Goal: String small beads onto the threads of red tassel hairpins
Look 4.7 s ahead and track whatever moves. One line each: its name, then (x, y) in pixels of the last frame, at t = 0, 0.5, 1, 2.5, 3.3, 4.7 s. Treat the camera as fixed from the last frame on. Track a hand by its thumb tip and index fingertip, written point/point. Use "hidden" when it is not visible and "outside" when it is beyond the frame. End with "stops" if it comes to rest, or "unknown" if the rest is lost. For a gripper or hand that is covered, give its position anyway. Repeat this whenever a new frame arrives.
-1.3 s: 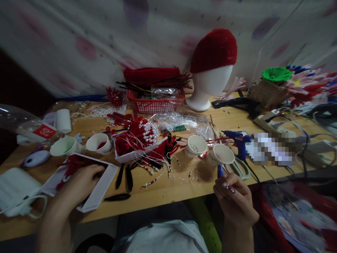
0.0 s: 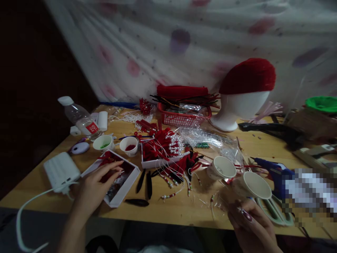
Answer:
thin white beaded thread: (237, 209) (239, 210) (241, 208) (233, 204) (204, 200) (177, 197)
left hand: (119, 171)/(121, 163) (119, 173)/(122, 171) (123, 175)/(125, 175) (124, 178)/(129, 179) unknown
right hand: (248, 213)/(243, 216) (248, 215)/(243, 216) (251, 213)/(247, 215) (242, 206)/(239, 210) (209, 200)/(206, 205) (180, 205)/(176, 203)

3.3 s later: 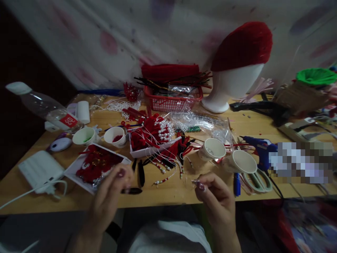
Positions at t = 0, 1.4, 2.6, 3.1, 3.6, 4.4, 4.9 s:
thin white beaded thread: (194, 183) (166, 184) (167, 185) (168, 186) (169, 183) (170, 185) (171, 185)
right hand: (199, 182)/(196, 186) (170, 191)/(165, 190) (171, 193)/(166, 191) (172, 193)/(168, 192) (172, 193)/(168, 191) (173, 194)/(168, 191) (175, 194)/(170, 193)

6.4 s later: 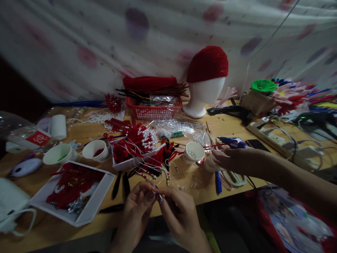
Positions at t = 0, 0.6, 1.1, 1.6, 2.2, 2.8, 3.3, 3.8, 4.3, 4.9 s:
thin white beaded thread: (157, 191) (156, 194) (156, 195) (150, 194) (152, 194) (156, 191) (166, 182) (162, 198) (160, 199) (157, 198)
left hand: (154, 193)/(149, 190) (152, 197)/(149, 190) (154, 198)/(150, 193) (148, 194)/(150, 199) (129, 184)/(131, 190) (135, 182)/(135, 186) (138, 183)/(137, 186) (159, 196)/(162, 201) (79, 188)/(86, 185) (92, 182)/(94, 187)
right hand: (160, 200)/(153, 196) (160, 200)/(153, 200) (160, 202)/(154, 200) (154, 199)/(151, 199) (159, 196)/(160, 202) (164, 192)/(161, 198) (187, 180)/(183, 179) (164, 198)/(163, 204) (163, 200)/(163, 207) (159, 201)/(158, 209)

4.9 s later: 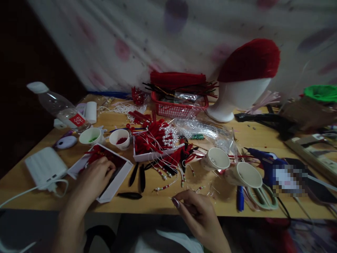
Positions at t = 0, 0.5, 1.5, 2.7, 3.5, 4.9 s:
right hand: (176, 202)/(173, 209) (178, 199)/(173, 203) (177, 199)/(174, 208) (177, 200)/(176, 209) (177, 200)/(175, 207) (173, 203)/(166, 201)

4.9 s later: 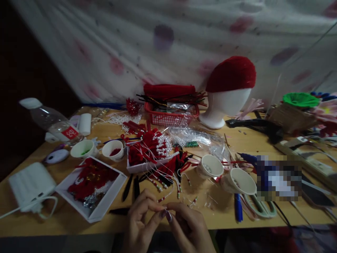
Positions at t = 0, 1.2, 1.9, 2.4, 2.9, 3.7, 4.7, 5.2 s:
thin white beaded thread: (166, 209) (159, 198) (170, 198) (177, 196) (162, 215) (160, 212) (157, 219) (162, 208)
left hand: (164, 208)/(163, 216) (133, 188)/(128, 186) (141, 193)/(140, 194) (154, 203)/(156, 208) (151, 213)/(156, 217) (98, 186)/(101, 187) (98, 180)/(94, 193) (122, 193)/(119, 209)
right hand: (168, 216)/(160, 214) (179, 207)/(180, 212) (190, 202)/(187, 201) (197, 211)/(195, 201) (159, 223)/(158, 226) (165, 214)/(158, 214) (162, 221)/(154, 222) (165, 212)/(159, 211)

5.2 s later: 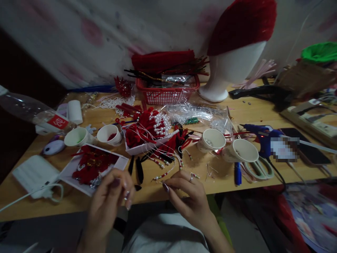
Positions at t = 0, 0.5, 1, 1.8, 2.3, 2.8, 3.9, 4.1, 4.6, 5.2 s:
thin white beaded thread: (165, 183) (159, 188) (164, 184) (163, 185) (162, 183) (160, 184) (164, 185) stops
left hand: (122, 175)/(123, 188) (154, 168)/(150, 175) (160, 171)/(152, 193) (161, 174)/(154, 191) (160, 176)/(154, 196) (158, 174)/(152, 199) (163, 177)/(158, 199) (163, 176)/(161, 193) (163, 178)/(159, 196) (160, 176)/(158, 198)
right hand: (168, 186)/(162, 186) (166, 192)/(157, 191) (169, 188)/(165, 191) (167, 188)/(165, 193) (169, 187)/(161, 186) (171, 187)/(160, 185) (172, 185)/(162, 186) (171, 186)/(163, 185) (170, 185)/(163, 184) (170, 188)/(163, 188)

